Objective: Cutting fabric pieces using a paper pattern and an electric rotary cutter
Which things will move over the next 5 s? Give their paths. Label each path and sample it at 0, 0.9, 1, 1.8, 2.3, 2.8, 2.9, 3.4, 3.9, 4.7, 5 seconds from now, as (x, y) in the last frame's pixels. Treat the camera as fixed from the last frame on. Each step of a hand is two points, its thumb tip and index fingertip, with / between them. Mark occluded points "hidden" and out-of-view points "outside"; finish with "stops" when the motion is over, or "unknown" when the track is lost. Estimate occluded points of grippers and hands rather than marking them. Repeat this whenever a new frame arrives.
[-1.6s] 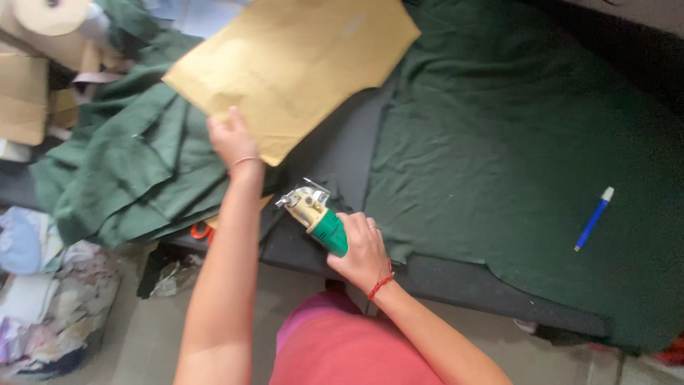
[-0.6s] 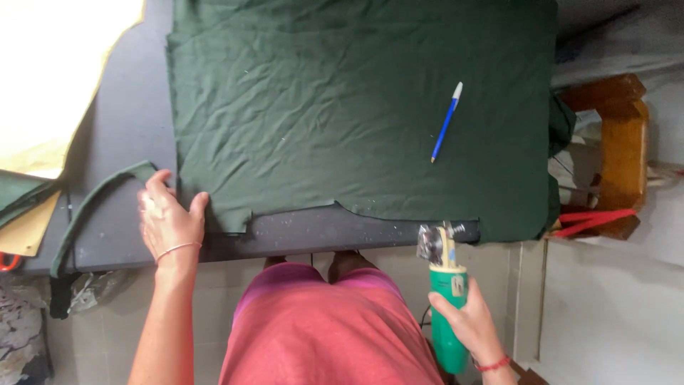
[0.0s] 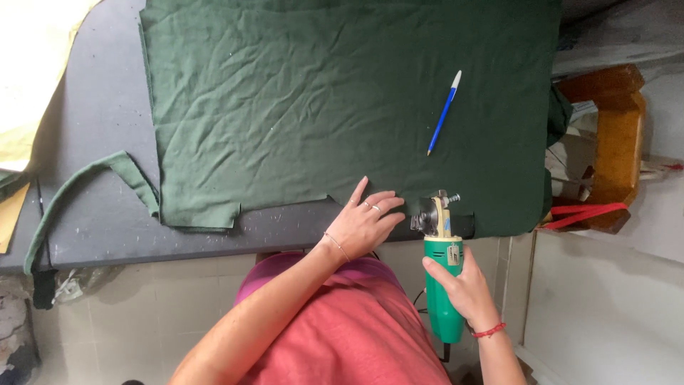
green electric rotary cutter: (444, 262) (440, 160) (440, 145) (482, 61) (461, 37) (400, 17) (387, 15) (377, 14) (444, 38) (500, 187) (485, 179)
left hand: (394, 221)/(400, 218) (390, 217)/(397, 215) (391, 215)/(397, 214) (391, 193)/(390, 199) (379, 193)/(379, 200) (222, 183)/(220, 169) (221, 185)/(212, 169) (250, 120)/(258, 102) (292, 39)/(283, 3) (410, 230)/(413, 214) (411, 230)/(420, 215)
right hand: (426, 259)/(438, 253) (406, 155)/(430, 157) (406, 142)/(431, 145) (480, 78)/(466, 53) (469, 58)/(452, 38) (410, 39)/(392, 22) (398, 38)/(380, 20) (389, 39)/(369, 18) (453, 65)/(441, 37) (510, 209)/(489, 185) (495, 202)/(477, 174)

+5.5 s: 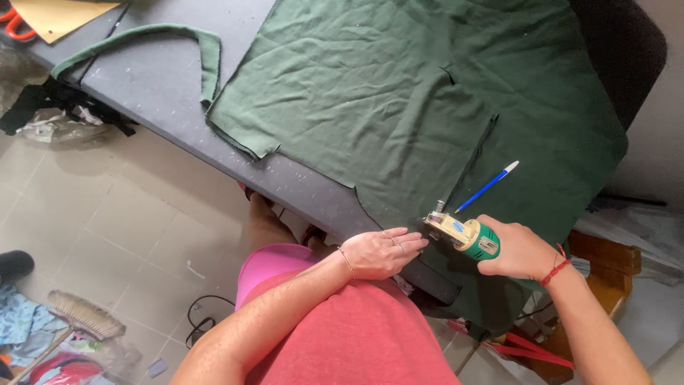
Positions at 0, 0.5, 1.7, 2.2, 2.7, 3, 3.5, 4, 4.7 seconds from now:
green electric rotary cutter: (481, 242) (452, 226) (397, 256) (390, 221) (381, 184) (364, 163) (302, 116) (249, 84) (250, 102)
green fabric scrap strip: (171, 29) (171, 29) (171, 29) (171, 29) (171, 29) (171, 29) (171, 29) (171, 29) (209, 56)
left hand: (405, 261)/(420, 252) (405, 261)/(421, 251) (341, 214)/(345, 210) (339, 208)/(338, 216) (320, 223)/(320, 221) (310, 234)/(312, 233) (282, 242)/(289, 249) (235, 270)/(246, 271) (145, 151)/(144, 152)
right hand: (479, 269)/(475, 237) (450, 253)/(445, 220) (382, 268)/(392, 248) (371, 237)/(391, 217) (363, 206)/(380, 179) (348, 187)/(365, 158) (301, 140)/(315, 124) (245, 108)/(266, 94) (230, 126)/(258, 106)

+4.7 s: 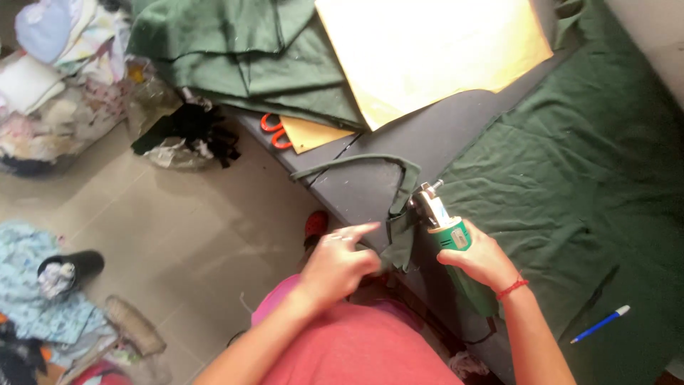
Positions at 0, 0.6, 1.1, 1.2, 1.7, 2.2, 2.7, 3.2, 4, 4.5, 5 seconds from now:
green electric rotary cutter: (451, 238) (450, 289) (454, 279) (455, 279) (447, 281) outside outside (683, 272) (649, 244) (640, 235) (625, 215)
green fabric scrap strip: (404, 182) (388, 198) (281, 201) (231, 175) hidden hidden hidden hidden hidden hidden hidden
left hand: (369, 266)/(370, 267) (349, 243)/(352, 249) (250, 205)/(254, 206) (201, 171)/(205, 170) (295, 245)/(282, 243) (479, 351)/(495, 357) (600, 305)/(618, 316) (597, 302)/(598, 279) (582, 313)/(594, 294) stops
right hand: (436, 257)/(449, 237) (438, 302)/(442, 281) (439, 294)/(444, 259) (439, 294)/(445, 260) (436, 299)/(445, 270) outside outside outside/(677, 266) (659, 268)/(642, 240) (644, 256)/(632, 232) (630, 236)/(620, 215)

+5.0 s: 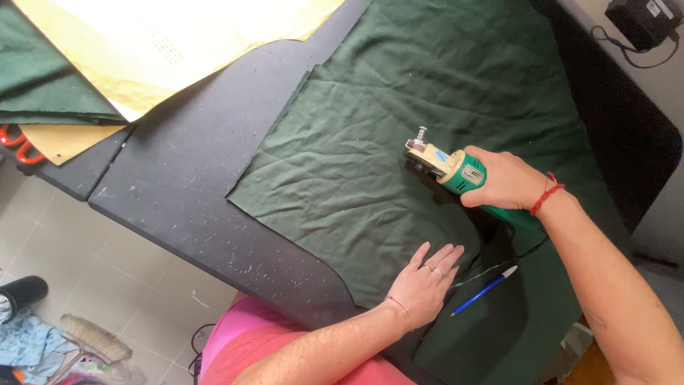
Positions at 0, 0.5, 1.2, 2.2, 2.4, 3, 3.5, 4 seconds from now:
green electric rotary cutter: (466, 175) (438, 156) (400, 128) (386, 155) (434, 264) (370, 324) (341, 298) (336, 277)
cut green fabric panel: (353, 187) (353, 187) (353, 187) (358, 214) (346, 209) (263, 172) (281, 173) outside
left hand: (443, 291)/(457, 267) (417, 260)/(426, 248) (331, 163)/(337, 141) (289, 165)/(263, 146) (271, 169)/(280, 170) (238, 206)/(247, 188) (195, 166)/(178, 143) outside
right hand: (468, 201)/(465, 175) (433, 185)/(438, 154) (389, 154)/(399, 120) (356, 179)/(370, 148) (410, 274)/(406, 264) (342, 325)/(370, 325) (304, 305)/(353, 303) (308, 281)/(348, 280)

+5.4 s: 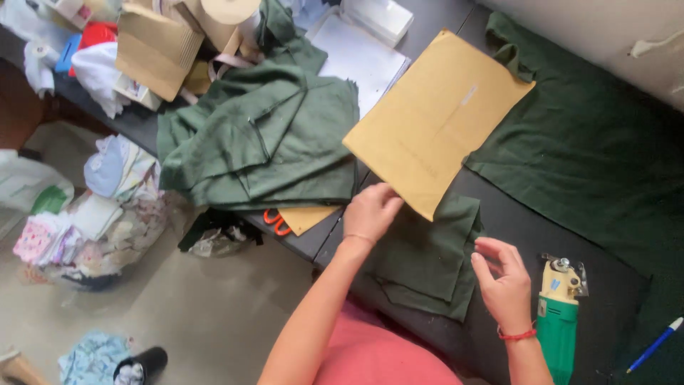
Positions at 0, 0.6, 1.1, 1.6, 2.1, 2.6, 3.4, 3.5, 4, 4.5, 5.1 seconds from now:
brown paper pattern: (438, 120) (418, 72) (406, 49) (380, 74) stops
stack of green fabric pieces: (262, 139) (261, 130) (259, 124) (268, 135) (267, 139) (265, 136) (266, 135) (267, 137) (266, 136) (270, 138) (261, 134)
left hand: (393, 199)/(395, 196) (292, 154)/(294, 147) (246, 125)/(248, 116) (317, 180)/(319, 178) (314, 193)/(323, 174) (295, 159)/(294, 155) (313, 182)/(307, 172) (304, 170)/(299, 163) (316, 185)/(317, 169) (310, 167)/(307, 164) (249, 123)/(228, 101)
right hand: (475, 257)/(475, 246) (422, 158)/(415, 137) (418, 142)/(406, 130) (359, 200)/(356, 190) (350, 195)/(356, 188) (351, 191)/(357, 187) (345, 177)/(348, 174) (354, 185)/(358, 180) (341, 192)/(347, 193) (354, 199)/(358, 195) (390, 217)/(394, 212)

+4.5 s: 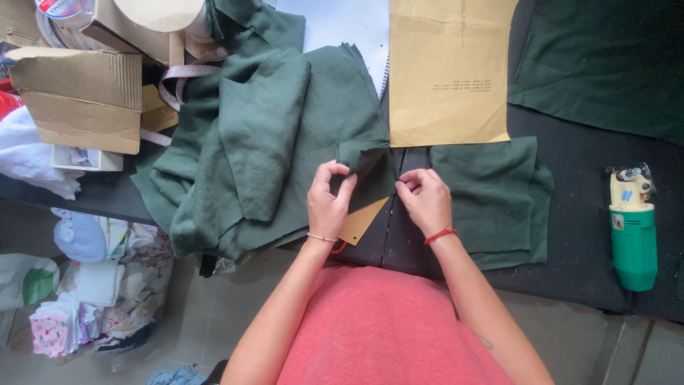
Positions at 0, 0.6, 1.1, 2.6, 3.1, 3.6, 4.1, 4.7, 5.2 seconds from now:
green electric rotary cutter: (633, 227) (633, 227) (633, 227) (633, 227) (633, 227) (633, 227) (633, 227) (633, 227) (585, 224)
cut green fabric panel: (489, 201) (489, 201) (489, 201) (489, 201) (489, 201) (481, 207) (288, 158) stops
stack of green fabric pieces: (283, 155) (275, 155) (280, 153) (275, 159) (267, 166) (268, 166) (208, 171) (386, 147) (386, 147)
left hand: (353, 177)/(348, 174) (257, 150)/(218, 133) (297, 163)/(266, 133) (158, 234)/(161, 206) (180, 229)/(183, 210) (185, 223)/(182, 207) (186, 221)/(182, 206) (264, 230)/(212, 238) (622, 205)/(637, 180)
right hand: (399, 185)/(402, 178) (457, 197)/(457, 189) (366, 163)/(364, 161) (420, 148)/(390, 98) (529, 188)/(545, 186) (501, 206)/(513, 217) (376, 219)/(371, 194) (677, 245)/outside (572, 257)/(609, 219)

